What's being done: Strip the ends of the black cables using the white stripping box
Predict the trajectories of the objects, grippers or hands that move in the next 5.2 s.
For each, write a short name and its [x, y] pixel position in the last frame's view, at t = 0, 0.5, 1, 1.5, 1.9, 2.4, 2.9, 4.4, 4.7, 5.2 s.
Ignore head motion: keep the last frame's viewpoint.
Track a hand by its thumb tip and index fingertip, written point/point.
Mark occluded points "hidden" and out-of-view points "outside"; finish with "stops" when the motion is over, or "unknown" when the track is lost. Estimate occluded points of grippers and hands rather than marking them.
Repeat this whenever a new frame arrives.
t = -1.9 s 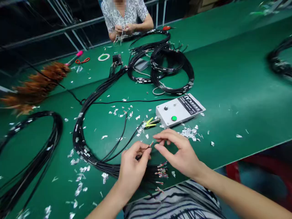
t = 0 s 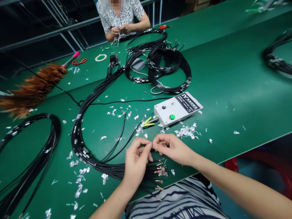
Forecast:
black cable: [141, 150] [141, 150] [111, 135] [123, 137] [128, 136] [130, 136] [130, 134] [125, 134] stops
left hand: [152, 144]/[152, 146] [151, 143]/[149, 149] [122, 123]/[120, 125] [138, 126]/[136, 131] [138, 127]/[139, 130] [139, 127]/[141, 131] [139, 127]/[141, 130] [131, 138]/[133, 136] [153, 150]/[155, 157] [153, 149]/[151, 154]
right hand: [151, 147]/[155, 150] [153, 144]/[153, 143] [154, 128]/[151, 129] [150, 119]/[152, 123] [151, 119]/[152, 123] [151, 120]/[152, 123] [159, 117]/[156, 115] [155, 154]/[152, 147] [159, 148]/[157, 140] [154, 145]/[152, 145]

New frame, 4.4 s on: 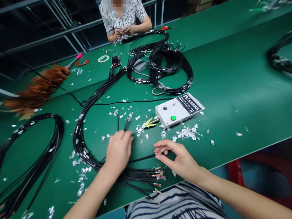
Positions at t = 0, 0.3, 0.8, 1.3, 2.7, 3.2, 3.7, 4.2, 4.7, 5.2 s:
black cable: [145, 158] [145, 155] [142, 155] [141, 154] [129, 138] [130, 136] [130, 136] [128, 137] [136, 141] [136, 141]
left hand: [132, 138]/[134, 136] [154, 150]/[156, 157] [154, 150]/[152, 155] [154, 149]/[155, 144] [141, 129]/[139, 133] [142, 127]/[140, 130] [142, 127]/[139, 130] [140, 127]/[137, 130] [148, 143]/[144, 142] [141, 150]/[141, 153]
right hand: [156, 154]/[153, 147] [160, 148]/[158, 140] [155, 146]/[153, 146] [150, 147]/[153, 149] [151, 120]/[151, 123] [152, 118]/[153, 123] [154, 121]/[152, 118] [181, 124]/[177, 130] [151, 145]/[148, 141] [154, 140]/[153, 143]

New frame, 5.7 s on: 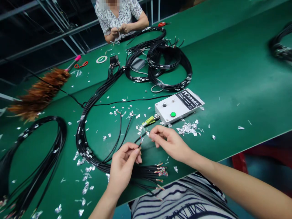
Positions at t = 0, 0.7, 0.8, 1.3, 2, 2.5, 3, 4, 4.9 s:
bundle of long black cables: [81, 133] [82, 127] [82, 129] [81, 132] stops
black cable: hidden hidden hidden hidden hidden [143, 169] [140, 173] [134, 149] [134, 149]
left hand: [140, 148]/[140, 151] [91, 130]/[90, 129] [91, 131]/[90, 131] [126, 146]/[132, 144] [125, 165]/[128, 170] [129, 163]/[133, 166] [131, 173]/[135, 177] [145, 143]/[146, 147] [145, 141]/[146, 145]
right hand: [149, 135]/[151, 139] [155, 176]/[149, 178] [155, 174]/[149, 177] [155, 167]/[148, 166] [160, 185]/[155, 184] [161, 148]/[159, 152] [160, 150]/[158, 154] [154, 140]/[151, 140] [148, 141]/[146, 135]

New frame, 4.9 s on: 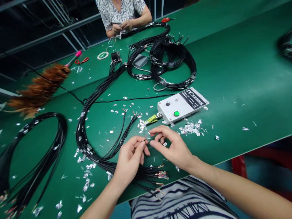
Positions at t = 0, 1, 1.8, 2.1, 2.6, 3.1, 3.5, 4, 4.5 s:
black cable: [136, 148] [136, 148] [138, 144] [131, 135] [132, 132] [133, 131] [132, 131] [128, 129] [107, 127]
left hand: [148, 140]/[148, 144] [146, 138]/[145, 140] [147, 137]/[149, 141] [143, 127]/[142, 131] [143, 124]/[143, 128] [144, 124]/[143, 128] [142, 124]/[142, 128] [133, 129]/[130, 119] [113, 129]/[114, 130]
right hand: [150, 140]/[149, 133] [147, 141]/[151, 145] [151, 133]/[154, 136] [155, 117]/[153, 119] [154, 114]/[155, 120] [158, 116]/[156, 114] [183, 122]/[181, 126] [168, 154]/[163, 153] [162, 172]/[156, 173]

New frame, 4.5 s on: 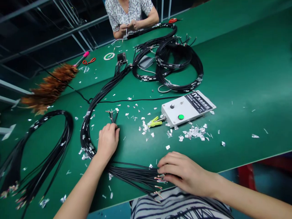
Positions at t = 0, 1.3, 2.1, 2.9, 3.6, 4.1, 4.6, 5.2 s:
black cable: [139, 165] [141, 151] [138, 151] [140, 151] [127, 138] [134, 135] [137, 133] [136, 132]
left hand: [117, 129]/[117, 130] [150, 147]/[152, 147] [149, 145]/[150, 155] [149, 143]/[150, 148] [137, 127]/[137, 129] [145, 126]/[145, 128] stops
right hand: [164, 175]/[158, 176] [161, 144]/[156, 139] [147, 145]/[147, 144] [156, 142]/[155, 147] [159, 122]/[157, 122] [159, 115]/[160, 122] [158, 117]/[159, 123] [188, 126]/[185, 130]

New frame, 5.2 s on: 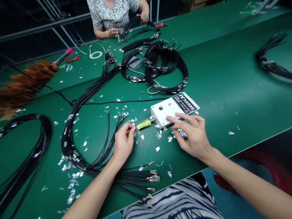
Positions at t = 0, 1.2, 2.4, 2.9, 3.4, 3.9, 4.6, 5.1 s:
black cable: [125, 136] [119, 141] [119, 141] [119, 141] hidden hidden hidden hidden
black cable: [138, 167] [133, 170] [123, 158] [123, 156] [121, 144] [123, 138] [125, 138] [125, 136]
left hand: [135, 128]/[135, 131] [130, 154]/[131, 152] [132, 153]/[133, 153] [133, 147]/[133, 151] [134, 134]/[132, 139] [137, 127]/[134, 131] stops
right hand: [176, 127]/[173, 131] [149, 164]/[149, 166] [129, 155]/[134, 156] [137, 149]/[138, 142] [148, 125]/[146, 123] [147, 119]/[149, 124] [146, 121]/[147, 124] [178, 129]/[175, 133]

